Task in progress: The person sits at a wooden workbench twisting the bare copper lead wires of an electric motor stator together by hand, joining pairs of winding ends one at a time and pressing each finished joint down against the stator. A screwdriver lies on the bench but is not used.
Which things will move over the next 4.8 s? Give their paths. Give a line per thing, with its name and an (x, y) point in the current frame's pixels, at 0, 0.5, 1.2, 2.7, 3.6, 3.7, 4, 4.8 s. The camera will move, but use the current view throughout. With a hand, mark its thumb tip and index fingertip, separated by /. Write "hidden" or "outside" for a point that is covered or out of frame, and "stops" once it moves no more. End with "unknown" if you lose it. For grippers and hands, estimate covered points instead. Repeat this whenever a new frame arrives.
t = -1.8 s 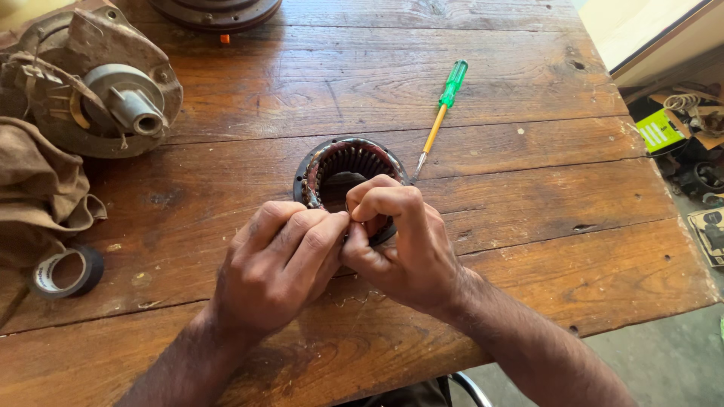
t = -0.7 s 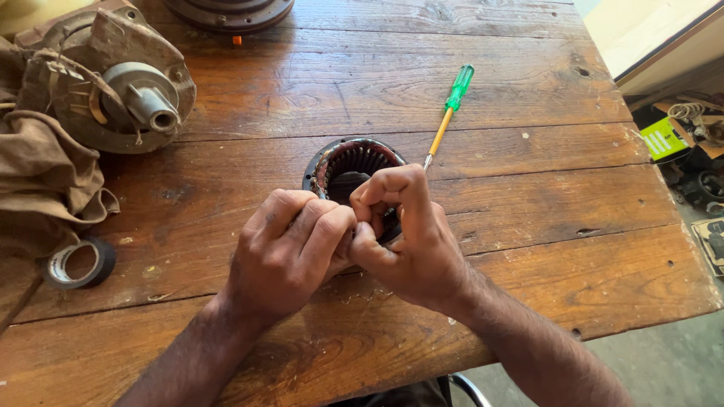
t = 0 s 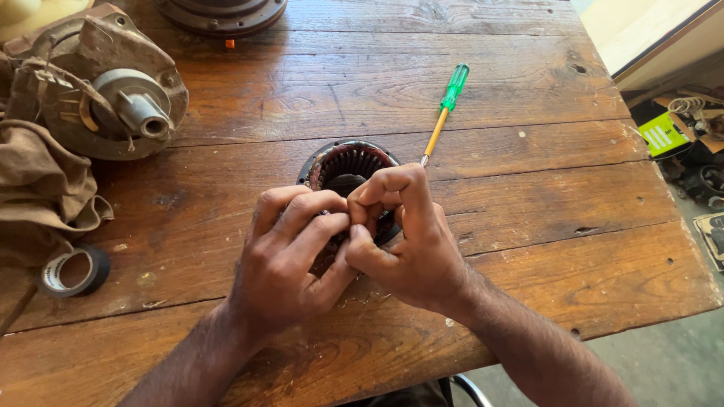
thin copper lead wires: (348, 226) (352, 206) (343, 202) (350, 203) (353, 208) (354, 207) (352, 211) (352, 219)
left hand: (354, 243)/(345, 218) (351, 230)/(348, 209) (340, 220)/(333, 202) (352, 231)/(348, 209) (355, 238)/(349, 215) (358, 235)/(354, 213) (358, 245)/(352, 223) (360, 247)/(347, 224)
right hand: (357, 229)/(374, 195) (354, 227)/(371, 199) (342, 220)/(346, 207) (360, 223)/(357, 205) (360, 225)/(367, 207) (359, 223)/(368, 208) (356, 225)/(368, 208) (355, 235)/(367, 206)

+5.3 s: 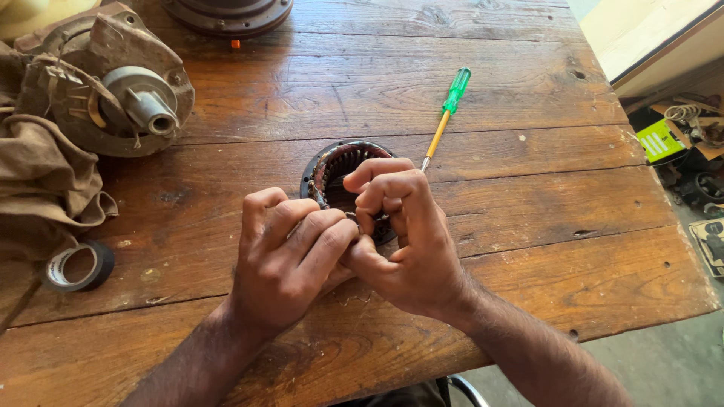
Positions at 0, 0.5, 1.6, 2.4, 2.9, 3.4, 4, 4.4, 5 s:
thin copper lead wires: (354, 219) (353, 222) (361, 214) (359, 220) (334, 229) (319, 233) (312, 241) (314, 245) (336, 241)
left hand: (366, 251)/(349, 223) (345, 232)/(336, 227) (354, 226)/(344, 219) (353, 229)/(344, 224) (331, 234)/(320, 226) (330, 240)/(321, 226) (327, 252)/(327, 234) (326, 254)/(328, 231) (341, 257)/(332, 235)
right hand: (356, 232)/(369, 197) (360, 215)/(370, 181) (376, 205)/(376, 178) (367, 211)/(366, 175) (342, 250)/(340, 242) (334, 244)/(328, 232) (335, 259)/(321, 239) (336, 253)/(324, 234) (345, 252)/(332, 228)

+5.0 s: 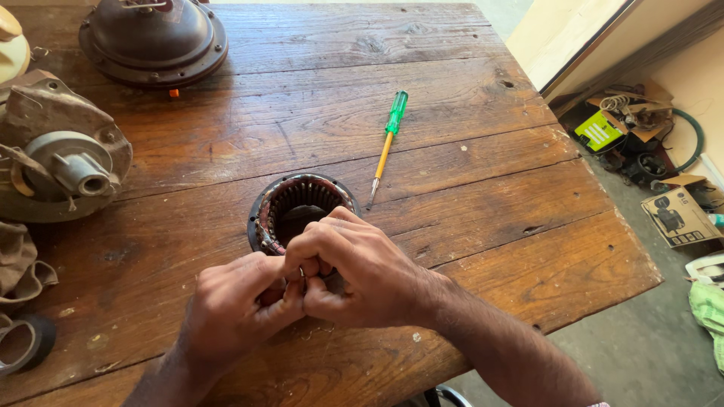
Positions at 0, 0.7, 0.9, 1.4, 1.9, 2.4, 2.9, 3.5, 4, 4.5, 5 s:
thin copper lead wires: (301, 274) (284, 285) (282, 282) (287, 282) (293, 280) (298, 276) (306, 278) (307, 279) (304, 273) (304, 272) (304, 264)
left hand: (309, 289)/(298, 268) (302, 289)/(285, 261) (301, 289)/(284, 259) (302, 285)/(289, 260) (315, 300)/(295, 265) (307, 295)/(292, 260) (303, 303)/(295, 272) (304, 298)/(294, 274) (306, 302)/(292, 265) (310, 298)/(294, 271) (300, 291)/(290, 260)

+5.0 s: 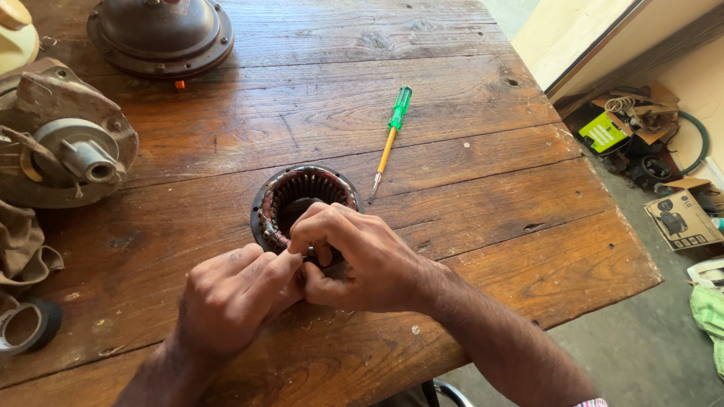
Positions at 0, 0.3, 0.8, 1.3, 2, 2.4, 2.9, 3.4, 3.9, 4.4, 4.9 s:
thin copper lead wires: (305, 257) (305, 259) (302, 259) (299, 262) (289, 260) (287, 258) (290, 256) (295, 250) (293, 252) (295, 262) (296, 266)
left hand: (301, 283)/(291, 252) (300, 281)/(290, 255) (303, 285)/(289, 261) (304, 280)/(289, 244) (296, 258)/(281, 245) (294, 259)/(276, 243) (299, 262)/(282, 242) (291, 256)/(278, 242) (291, 260)/(279, 248) (290, 262)/(276, 241) (289, 262)/(281, 242)
right hand: (310, 270)/(301, 243) (309, 264)/(303, 245) (310, 268)/(298, 247) (302, 267)/(298, 250) (294, 269)/(295, 253) (296, 267)/(292, 251) (302, 264)/(291, 244) (298, 261)/(292, 231) (300, 262)/(290, 235) (302, 263)/(289, 245) (300, 257)/(295, 251)

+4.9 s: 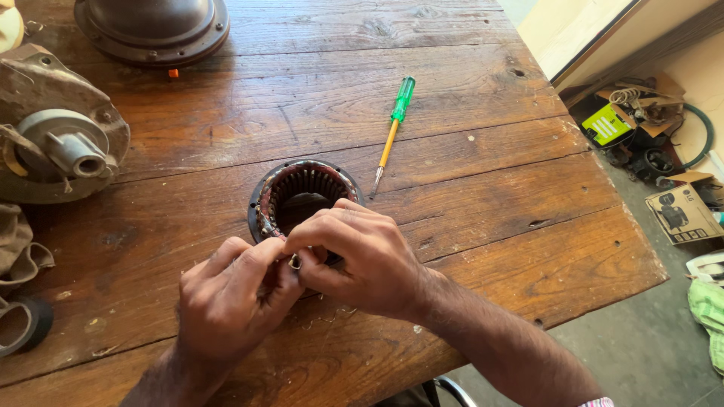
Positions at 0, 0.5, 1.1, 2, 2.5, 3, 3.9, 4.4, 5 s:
thin copper lead wires: (294, 262) (281, 243) (271, 237) (290, 238) (291, 237) (296, 244) (295, 244) (299, 246) (299, 250)
left hand: (287, 258)/(279, 238) (288, 254)/(272, 234) (286, 251)/(271, 233) (287, 243)/(273, 233) (288, 247)/(274, 237) (298, 254)/(284, 237) (292, 256)/(285, 237) (297, 264)/(290, 238) (301, 260)/(288, 238)
right hand: (298, 253)/(293, 247) (294, 265)/(290, 254) (289, 259)/(275, 242) (299, 250)/(278, 196) (295, 245)/(290, 219) (297, 253)/(294, 218) (301, 253)/(299, 213) (303, 250)/(299, 223) (304, 251)/(306, 224)

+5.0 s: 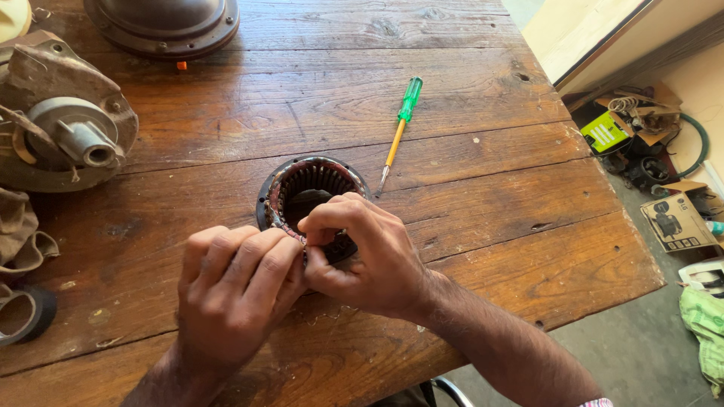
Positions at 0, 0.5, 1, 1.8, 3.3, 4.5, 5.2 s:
left hand: (305, 257)/(293, 235) (307, 260)/(292, 239) (313, 269)/(296, 244) (319, 261)/(301, 238) (325, 263)/(301, 247) (299, 250)/(287, 238) (298, 249)/(281, 244)
right hand: (309, 248)/(313, 221) (301, 253)/(304, 228) (303, 251)/(302, 230) (311, 244)/(314, 221) (315, 249)/(308, 217) (300, 256)/(299, 239) (305, 253)/(298, 237)

